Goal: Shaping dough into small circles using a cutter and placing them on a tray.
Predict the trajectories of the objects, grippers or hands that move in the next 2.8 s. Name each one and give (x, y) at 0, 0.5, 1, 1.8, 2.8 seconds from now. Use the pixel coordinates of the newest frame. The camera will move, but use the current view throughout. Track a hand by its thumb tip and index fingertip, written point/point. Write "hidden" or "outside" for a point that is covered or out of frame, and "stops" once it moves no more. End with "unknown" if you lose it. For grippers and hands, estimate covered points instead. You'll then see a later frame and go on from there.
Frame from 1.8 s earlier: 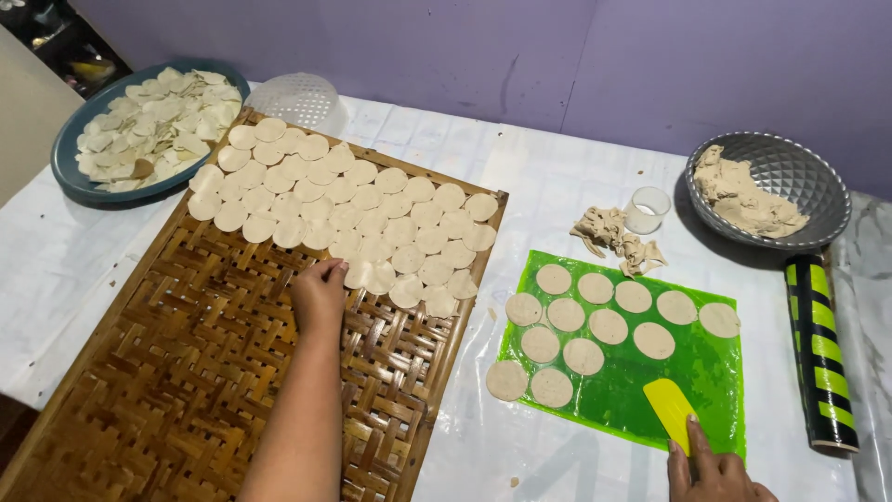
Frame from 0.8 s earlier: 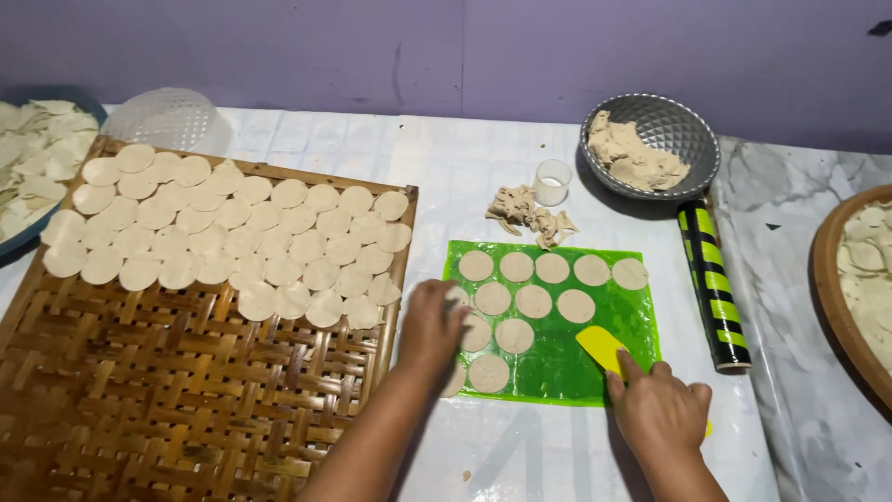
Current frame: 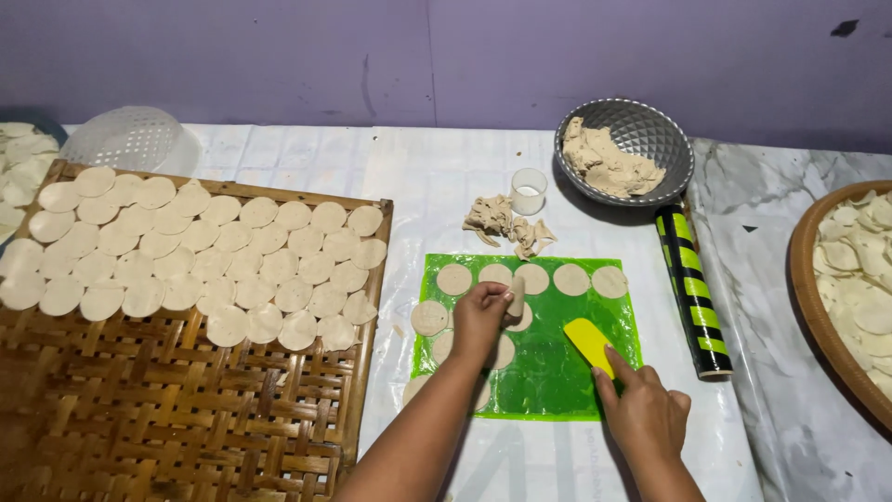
yellow plastic spatula: (587, 340) (579, 342) (579, 338) (582, 340) (632, 303)
dough circle: (516, 296) (275, 328) (198, 321) (187, 314) (187, 314)
left hand: (510, 295)/(508, 292) (268, 328)/(266, 323) (181, 312)/(177, 306) (163, 304)/(164, 299) (608, 302)/(605, 286)
right hand: (598, 377)/(609, 353) (589, 380)/(600, 352) (589, 376)/(600, 348) (597, 373)/(608, 344) (641, 323)/(652, 313)

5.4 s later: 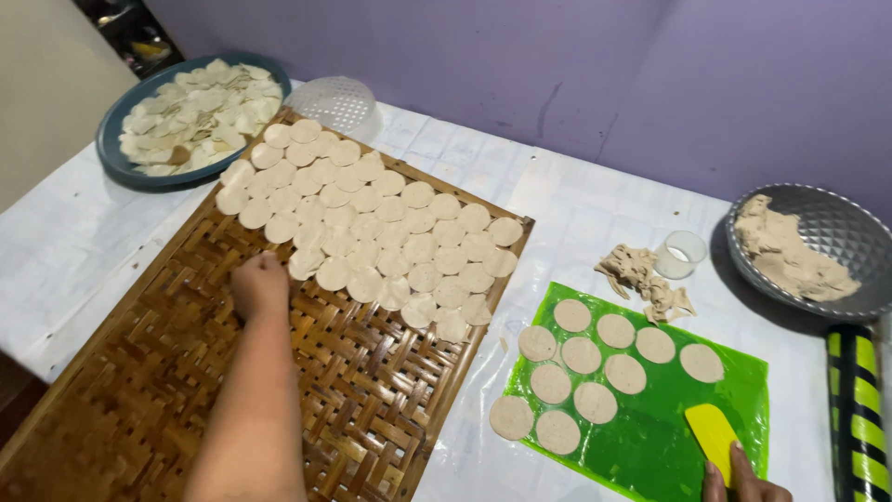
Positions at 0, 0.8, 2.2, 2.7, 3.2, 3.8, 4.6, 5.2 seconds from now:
yellow plastic spatula: (711, 431) (733, 396) (695, 410) (706, 411) (696, 408) (679, 381) stops
dough circle: (701, 363) (698, 367) (275, 266) (278, 261) (271, 260) stops
dough circle: (655, 344) (655, 344) (655, 344) (655, 344) (655, 344) (655, 344) (584, 312) (254, 274)
left hand: (270, 259)/(273, 260) (706, 406)/(706, 362) (265, 251)/(265, 250) (262, 255)/(259, 253) (254, 258)/(255, 256) (608, 352)/(610, 327) (582, 304)/(579, 302) (249, 270)/(248, 264)
right hand: (717, 466)/(739, 446) (736, 420)/(759, 418) (728, 423)/(738, 409) (761, 415)/(772, 400) (704, 444)/(717, 430) (686, 410)/(704, 392) (678, 405)/(699, 387) (687, 406)/(704, 392)

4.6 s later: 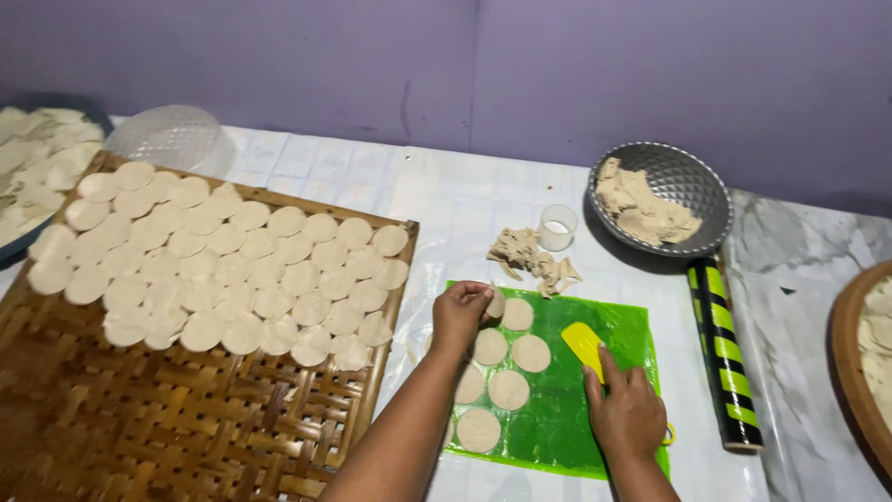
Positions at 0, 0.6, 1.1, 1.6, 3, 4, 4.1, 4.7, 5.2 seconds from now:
dough circle: (493, 301) (112, 344) (107, 313) (98, 319) stops
dough circle: (517, 314) (517, 314) (517, 314) (517, 314) (447, 297) (82, 307) (78, 304) (64, 308) (64, 308)
left hand: (489, 294)/(487, 293) (102, 340)/(101, 333) (85, 302)/(83, 298) (82, 296)/(82, 296) (441, 287)/(439, 286) (55, 298)/(56, 297) (46, 298)/(47, 295) (43, 302)/(0, 298) (452, 343)/(440, 304)

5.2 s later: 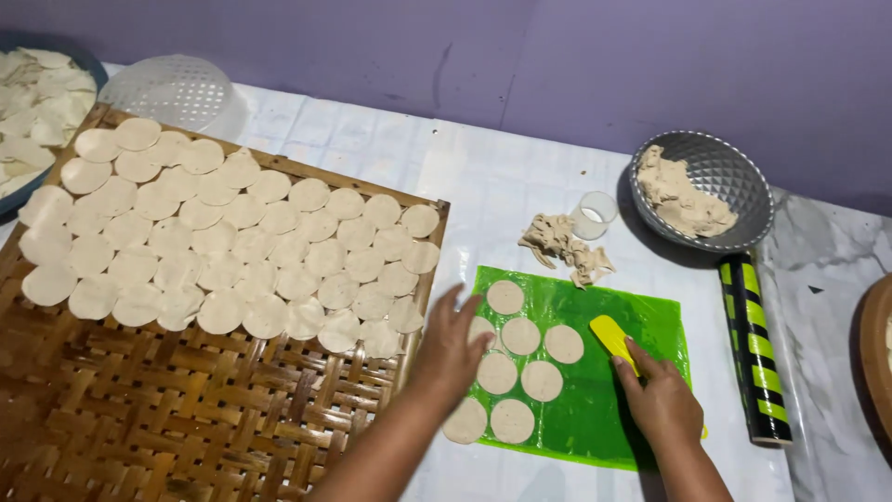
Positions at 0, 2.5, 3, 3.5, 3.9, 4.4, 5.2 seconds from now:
yellow plastic spatula: (609, 336) hidden (594, 388) (576, 411) (601, 404) (600, 400) (600, 395)
dough circle: (541, 381) (541, 381) (541, 381) (545, 392) (525, 378) (419, 392) (391, 397)
left hand: (487, 337)/(475, 295) (50, 278)/outside (518, 406)/(507, 362) (549, 412)/(549, 392) (515, 367)/(511, 363) (410, 376)/(402, 347) (357, 379)/(350, 359)

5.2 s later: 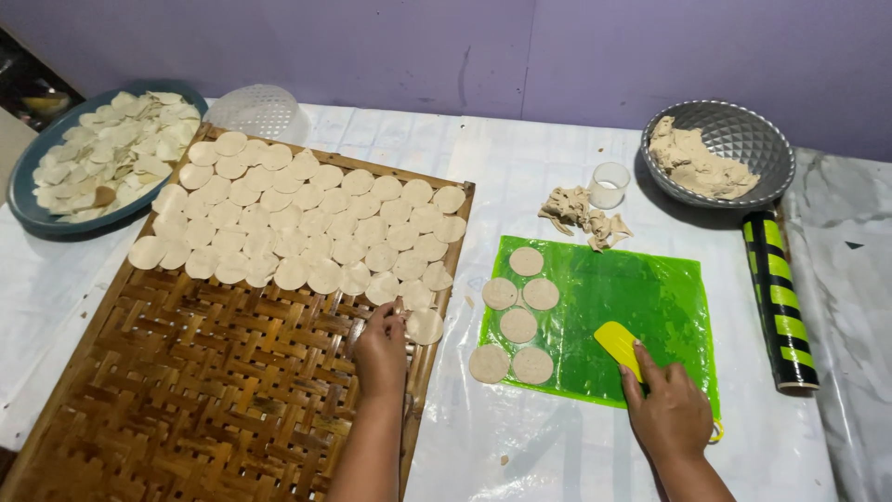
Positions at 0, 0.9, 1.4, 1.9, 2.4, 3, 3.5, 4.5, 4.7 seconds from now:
yellow plastic spatula: (616, 342) (575, 299) (581, 326) (580, 324) (582, 322) (545, 276) (578, 311) (576, 311) (581, 318)
dough circle: (539, 293) (535, 290) (384, 321) stops
dough circle: (525, 261) (525, 261) (525, 261) (525, 261) (525, 261) (523, 266) (452, 286) (351, 318) (350, 319)
left hand: (396, 322)/(391, 307) (538, 298)/(532, 296) (383, 312)/(382, 307) (378, 311)/(375, 308) (362, 305)/(364, 299) (533, 288)/(523, 267) (450, 279)/(450, 275) (339, 313)/(335, 315) (322, 313)/(326, 310)
right hand: (625, 373)/(636, 347) (585, 323)/(596, 304) (590, 356)/(598, 328) (590, 354)/(597, 327) (589, 348)/(599, 322) (553, 292)/(565, 282) (586, 337)/(595, 311) (586, 339)/(594, 314) (590, 346)/(598, 320)

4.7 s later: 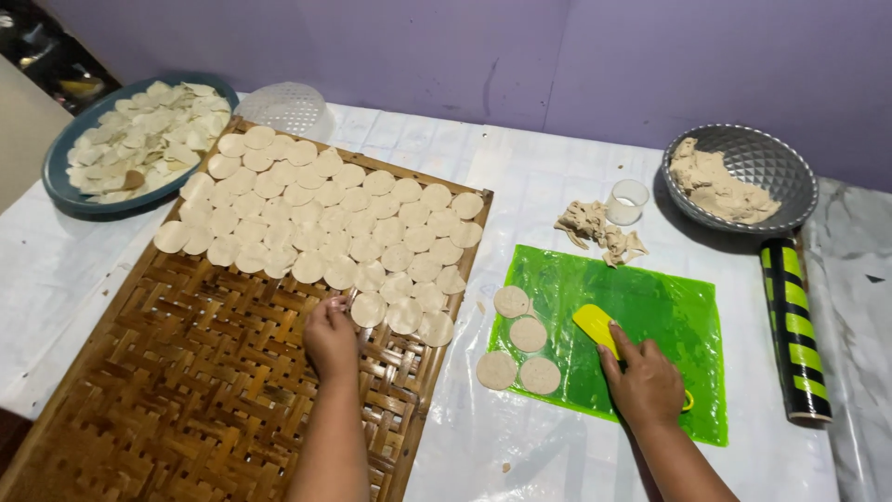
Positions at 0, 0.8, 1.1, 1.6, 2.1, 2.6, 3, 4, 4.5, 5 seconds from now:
yellow plastic spatula: (595, 325) (580, 375) (594, 366) (590, 362) (592, 362) (570, 361) (561, 338) (576, 342) (574, 341) (535, 321)
dough circle: (539, 375) (540, 371) (476, 354) (349, 316) (336, 306) stops
dough circle: (528, 333) (528, 333) (528, 333) (528, 333) (528, 333) (528, 333) (523, 329) (308, 301) stops
left hand: (338, 305)/(342, 302) (544, 385)/(537, 379) (467, 348)/(470, 342) (344, 303)/(342, 301) (325, 293)/(323, 292) (459, 323)/(449, 302) (518, 336)/(514, 330) (297, 293)/(293, 292) (310, 294)/(306, 287) (523, 336)/(508, 308)
right hand: (603, 353)/(612, 328) (593, 402)/(602, 374) (603, 397)/(612, 366) (601, 392)/(610, 363) (603, 393)/(612, 362) (583, 392)/(587, 359) (574, 363)/(583, 339) (586, 373)/(593, 344) (584, 371)/(590, 344) (545, 339)/(555, 318)

